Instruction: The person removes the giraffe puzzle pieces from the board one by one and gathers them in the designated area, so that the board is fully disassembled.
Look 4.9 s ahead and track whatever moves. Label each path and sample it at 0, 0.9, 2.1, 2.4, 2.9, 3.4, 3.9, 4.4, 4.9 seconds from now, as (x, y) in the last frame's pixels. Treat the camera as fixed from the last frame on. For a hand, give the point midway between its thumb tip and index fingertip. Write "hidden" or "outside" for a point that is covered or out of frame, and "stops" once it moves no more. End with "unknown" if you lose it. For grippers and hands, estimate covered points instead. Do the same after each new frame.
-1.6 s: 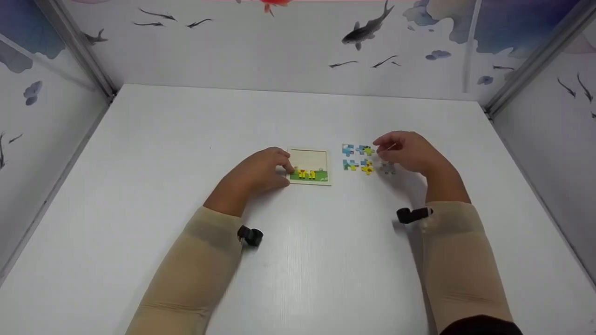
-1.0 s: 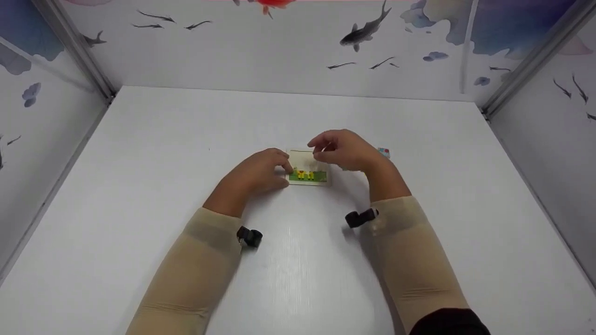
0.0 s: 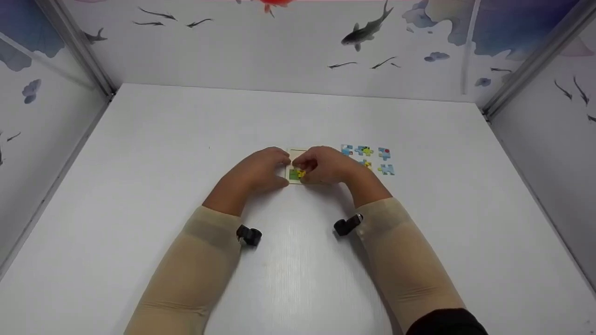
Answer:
green corner puzzle piece with yellow patch: (295, 174) (295, 172) (348, 177) (351, 179) (350, 182) stops
right hand: (303, 175) (305, 174) (356, 171) (360, 176) (358, 177) (333, 167) (316, 172) stops

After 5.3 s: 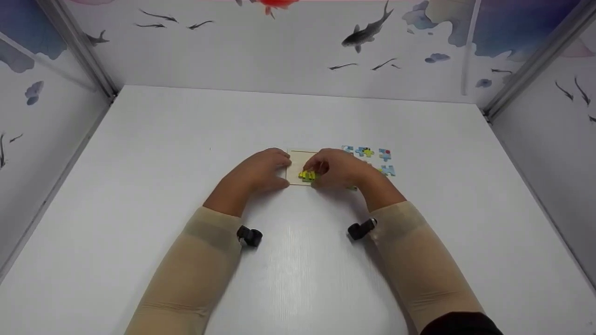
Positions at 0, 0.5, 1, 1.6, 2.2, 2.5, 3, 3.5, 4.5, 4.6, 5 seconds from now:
yellow and green giraffe-legs puzzle piece: (308, 176) (307, 177) (310, 175) (358, 170) (368, 185) stops
green corner puzzle piece: (321, 176) (321, 176) (321, 176) (321, 176) (321, 176) (321, 176) (321, 176) (321, 176) (321, 175) (321, 175) (337, 170)
right hand: (316, 180) (314, 180) (316, 178) (361, 174) (375, 188) (374, 187) (344, 171) (327, 174) (326, 171) (327, 172) (344, 164)

